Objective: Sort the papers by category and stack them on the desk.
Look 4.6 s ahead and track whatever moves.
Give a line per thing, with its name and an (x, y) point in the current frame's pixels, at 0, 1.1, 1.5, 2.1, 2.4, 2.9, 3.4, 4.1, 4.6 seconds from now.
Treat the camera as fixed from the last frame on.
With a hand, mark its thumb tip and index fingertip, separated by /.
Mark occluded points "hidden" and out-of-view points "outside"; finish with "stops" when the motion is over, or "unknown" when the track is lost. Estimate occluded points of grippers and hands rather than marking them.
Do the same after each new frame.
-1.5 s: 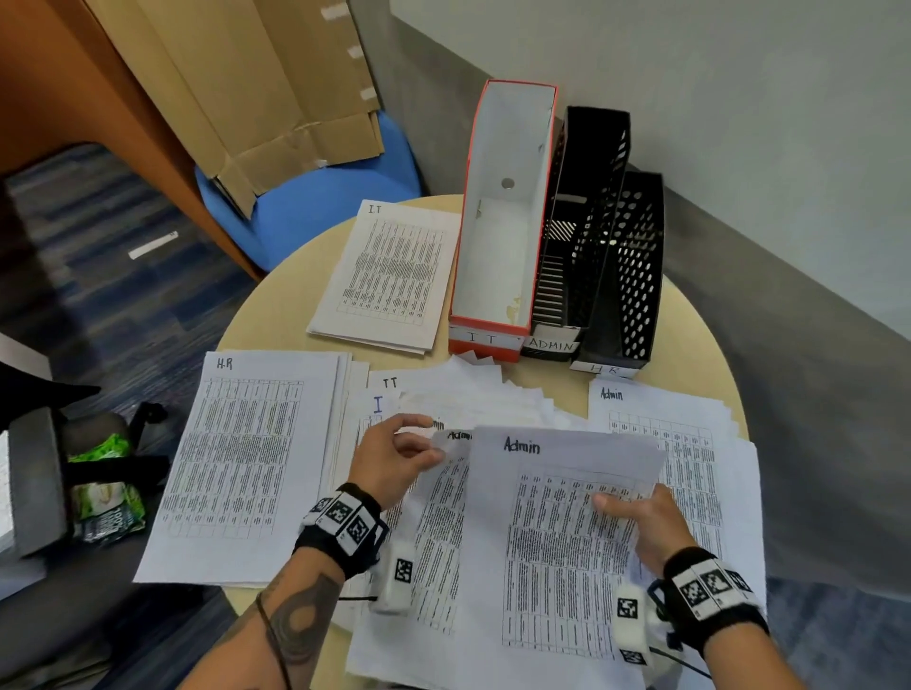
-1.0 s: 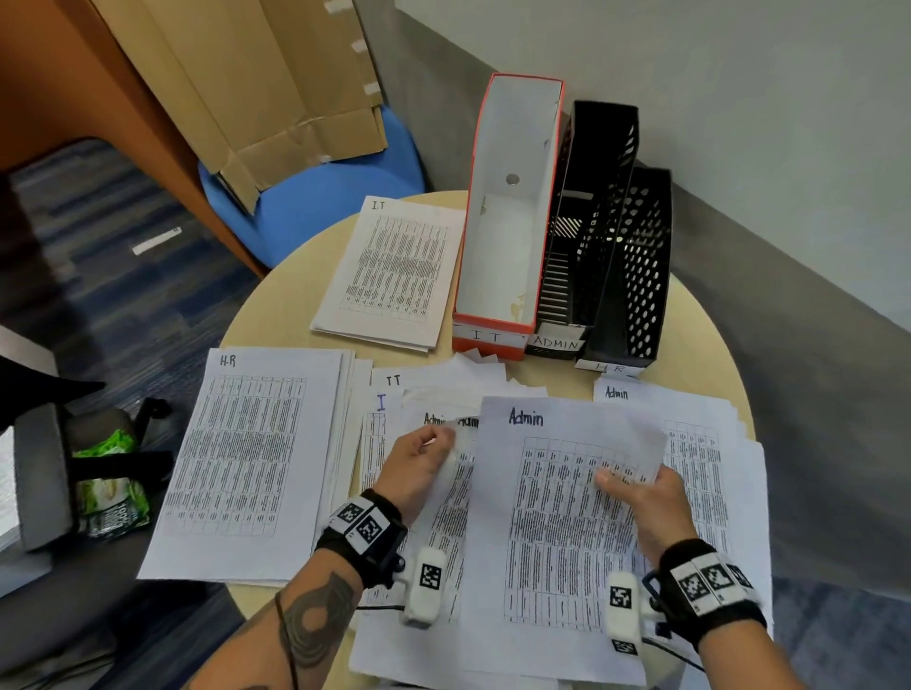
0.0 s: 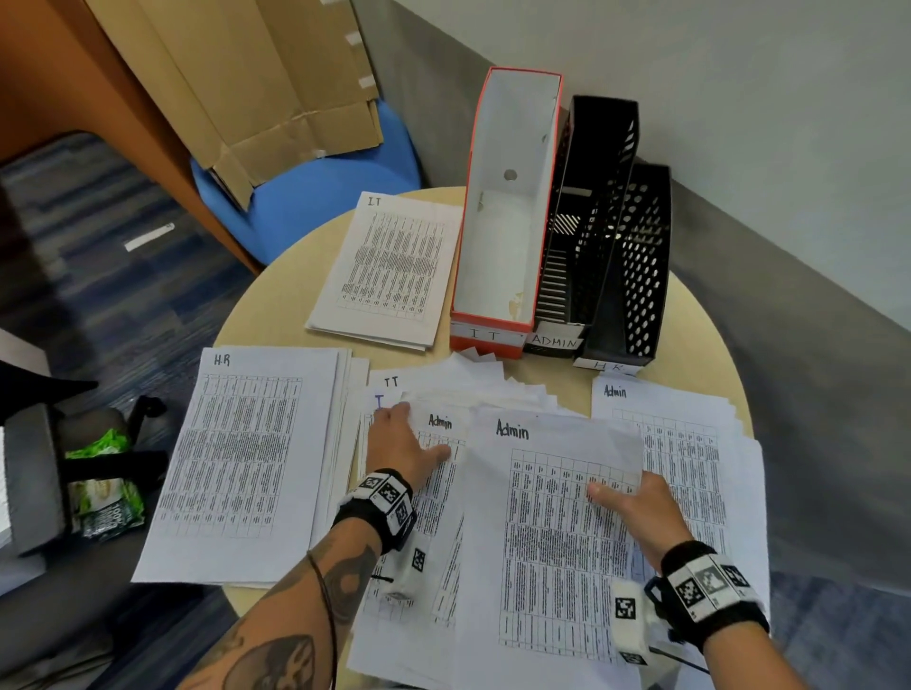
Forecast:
bunch of printed Admin sheets: (552, 545) (554, 552) (555, 555) (550, 555) (551, 554) (571, 549) (564, 551) (547, 553) (552, 547)
left hand: (448, 448)/(407, 411) (448, 461)/(430, 414) (444, 458)/(429, 405) (454, 446)/(444, 474) (498, 465)/(483, 504) (447, 445)/(436, 402) (424, 427)/(414, 402) (463, 437)/(454, 455) (450, 408)/(460, 434)
right hand: (589, 486)/(596, 476) (595, 497)/(602, 484) (596, 499)/(604, 487) (600, 508)/(607, 478) (590, 496)/(604, 474) (608, 519)/(622, 479) (603, 520)/(617, 474) (585, 508)/(584, 478) (595, 501)/(615, 470)

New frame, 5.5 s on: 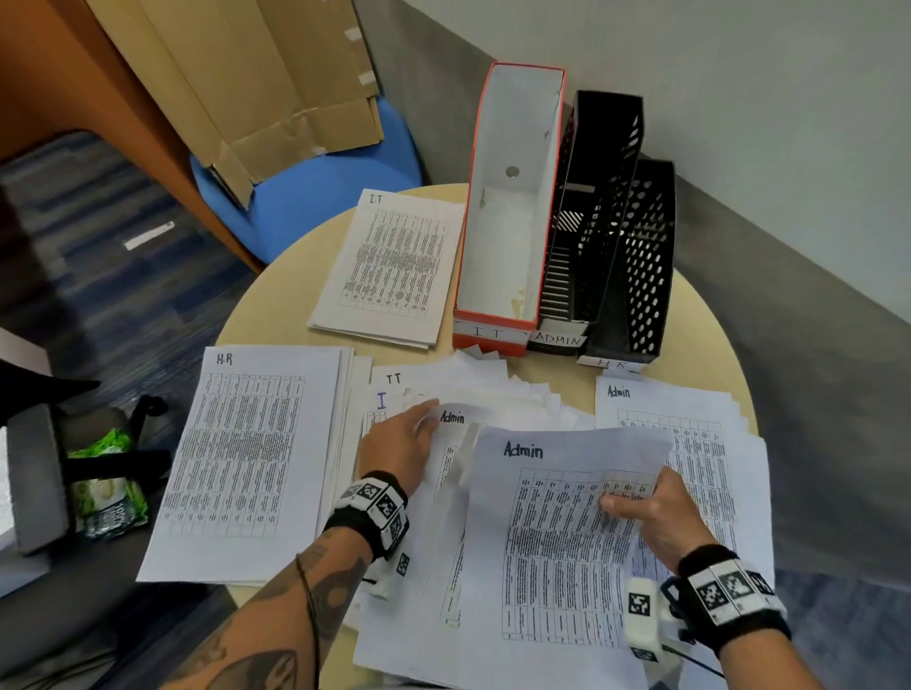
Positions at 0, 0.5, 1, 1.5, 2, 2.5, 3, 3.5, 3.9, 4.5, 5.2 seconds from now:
bunch of printed Admin sheets: (558, 548) (547, 554) (547, 559) (532, 534) (609, 418) (546, 534) (569, 526) (720, 474) (725, 533) (688, 511) (704, 506)
left hand: (430, 412)/(432, 400) (452, 453)/(459, 450) (454, 443)/(457, 446) (496, 495)/(484, 474) (485, 392)/(380, 287) (483, 454)/(461, 418) (480, 478)/(470, 463) (456, 506)/(405, 444) (436, 500)/(387, 450) (422, 489)/(392, 461) (429, 486)/(420, 490)
right hand: (598, 501)/(614, 465) (585, 505)/(579, 449) (581, 502)/(572, 450) (570, 460)/(587, 452) (589, 396)/(592, 375) (558, 458)/(582, 420) (549, 487)/(585, 456) (716, 482)/(724, 462) (749, 556)/(752, 540) (721, 524)/(725, 513) (532, 504)/(550, 493)

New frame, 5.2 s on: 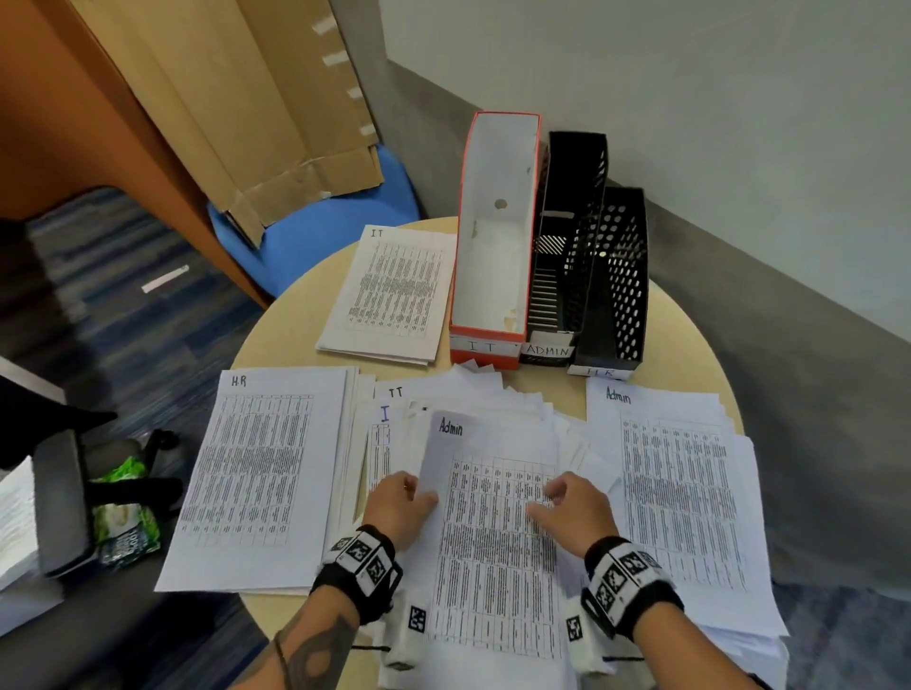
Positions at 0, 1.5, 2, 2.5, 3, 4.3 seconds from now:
bunch of printed Admin sheets: (495, 543) (517, 536) (524, 536) (517, 536) (516, 543) (528, 547)
left hand: (432, 491)/(424, 495) (468, 485)/(456, 489) (426, 454)/(453, 441) (465, 470)/(459, 476) (428, 457)/(428, 465) (485, 515)/(479, 500)
right hand: (530, 505)/(547, 494) (593, 484)/(599, 489) (611, 485)/(611, 471) (602, 472)/(607, 475) (632, 490)/(636, 483) (595, 466)/(595, 457)

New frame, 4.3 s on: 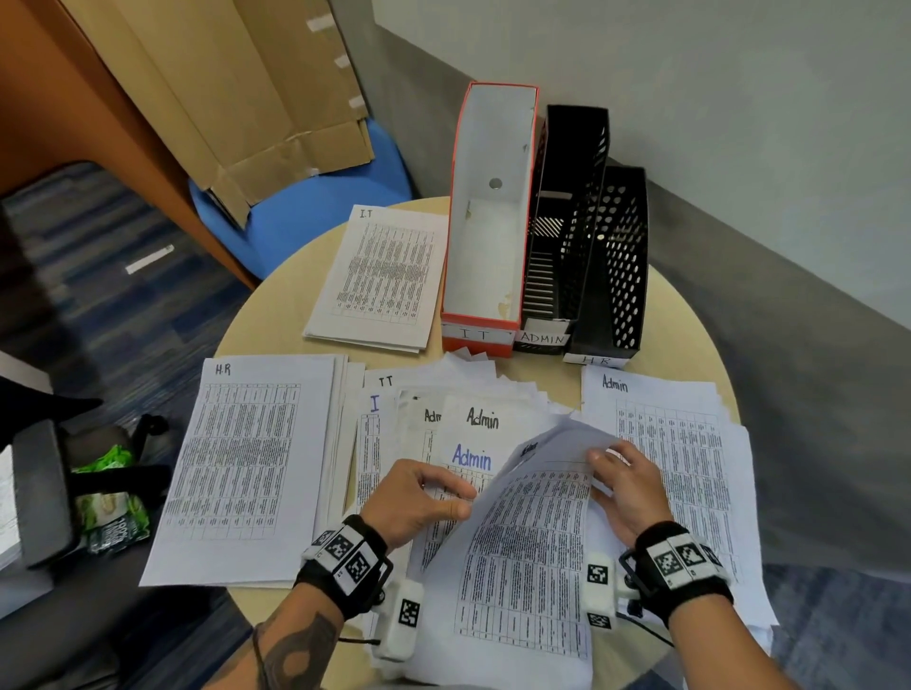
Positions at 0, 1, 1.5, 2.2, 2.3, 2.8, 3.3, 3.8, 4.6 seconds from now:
bunch of printed Admin sheets: (520, 548) (520, 547) (521, 544) (521, 544) (521, 544) (521, 544) (515, 538) (517, 531) (537, 431)
left hand: (476, 511)/(470, 495) (476, 505)/(467, 505) (483, 521)/(470, 498) (485, 525)/(472, 505) (483, 523)/(471, 507) (478, 517)/(469, 510) (474, 517)/(467, 485) (460, 483)/(461, 471) (499, 449)/(486, 418)
right hand: (590, 458)/(589, 449) (585, 455)/(597, 434) (580, 459)/(596, 430) (581, 455)/(593, 434) (581, 456)/(595, 431) (581, 461)/(593, 425) (611, 506)/(593, 489) (560, 464)/(592, 440) (560, 450)/(603, 425)

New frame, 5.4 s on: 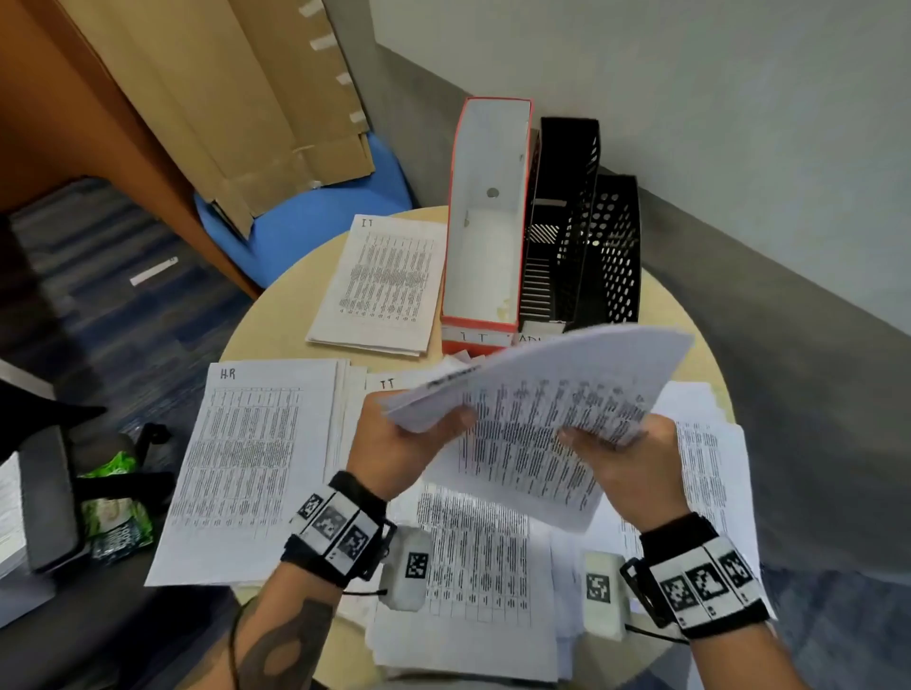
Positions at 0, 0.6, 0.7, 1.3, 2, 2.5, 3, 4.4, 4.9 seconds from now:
bunch of printed Admin sheets: (534, 424) (511, 424) (531, 420) (695, 485) (660, 469) stops
bunch of printed Admin sheets, one headed in capitals: (473, 541) (473, 541) (473, 541) (473, 541) (473, 541) (484, 503) (498, 506) (516, 510) (518, 512)
left hand: (475, 412)/(471, 384) (471, 426)/(459, 414) (485, 434)/(477, 426) (462, 509)/(391, 452) (439, 495)/(383, 460) (449, 493)/(429, 472) (417, 472)/(394, 415) (422, 470)/(426, 468) (440, 475)/(435, 474)
right hand: (561, 433)/(573, 428) (536, 436)/(556, 435) (556, 434)/(569, 445) (729, 490)/(732, 473) (521, 492)/(535, 473) (536, 469)/(568, 454) (533, 480)/(557, 451) (584, 489)/(579, 471) (567, 488)/(578, 475)

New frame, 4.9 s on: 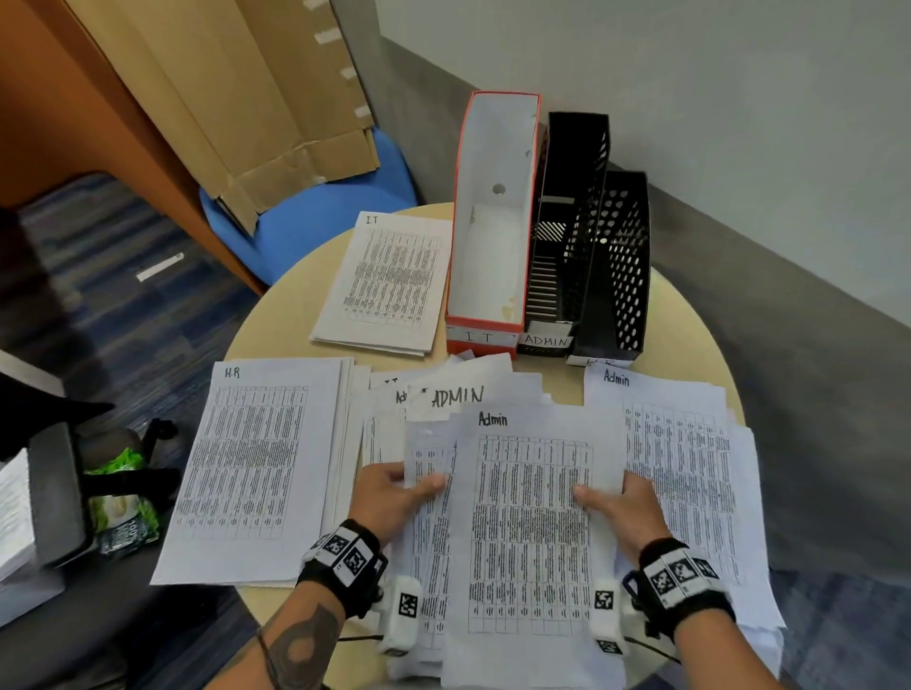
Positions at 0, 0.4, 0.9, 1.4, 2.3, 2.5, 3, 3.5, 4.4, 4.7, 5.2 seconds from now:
bunch of printed Admin sheets, one headed in capitals: (524, 529) (540, 529) (534, 524) (531, 527) (540, 532) (544, 530) (521, 505) (511, 377) (529, 433) (533, 464) (515, 420)
left hand: (444, 478)/(439, 476) (434, 486)/(411, 432) (447, 457)/(456, 458) (442, 452)/(418, 490) (419, 465)/(423, 465) (452, 456)/(453, 465) (466, 465)/(458, 419) (432, 421)/(430, 376) (455, 422)/(445, 353) (463, 454)/(468, 425) (462, 425)/(457, 412)
right hand: (573, 491)/(584, 478) (572, 498)/(604, 472) (563, 486)/(590, 467) (567, 484)/(579, 476) (591, 510)/(592, 482) (585, 482)/(596, 465) (556, 448)/(591, 417) (590, 389)/(598, 351) (576, 433)/(579, 422) (572, 457)/(571, 451) (544, 437)/(560, 411)

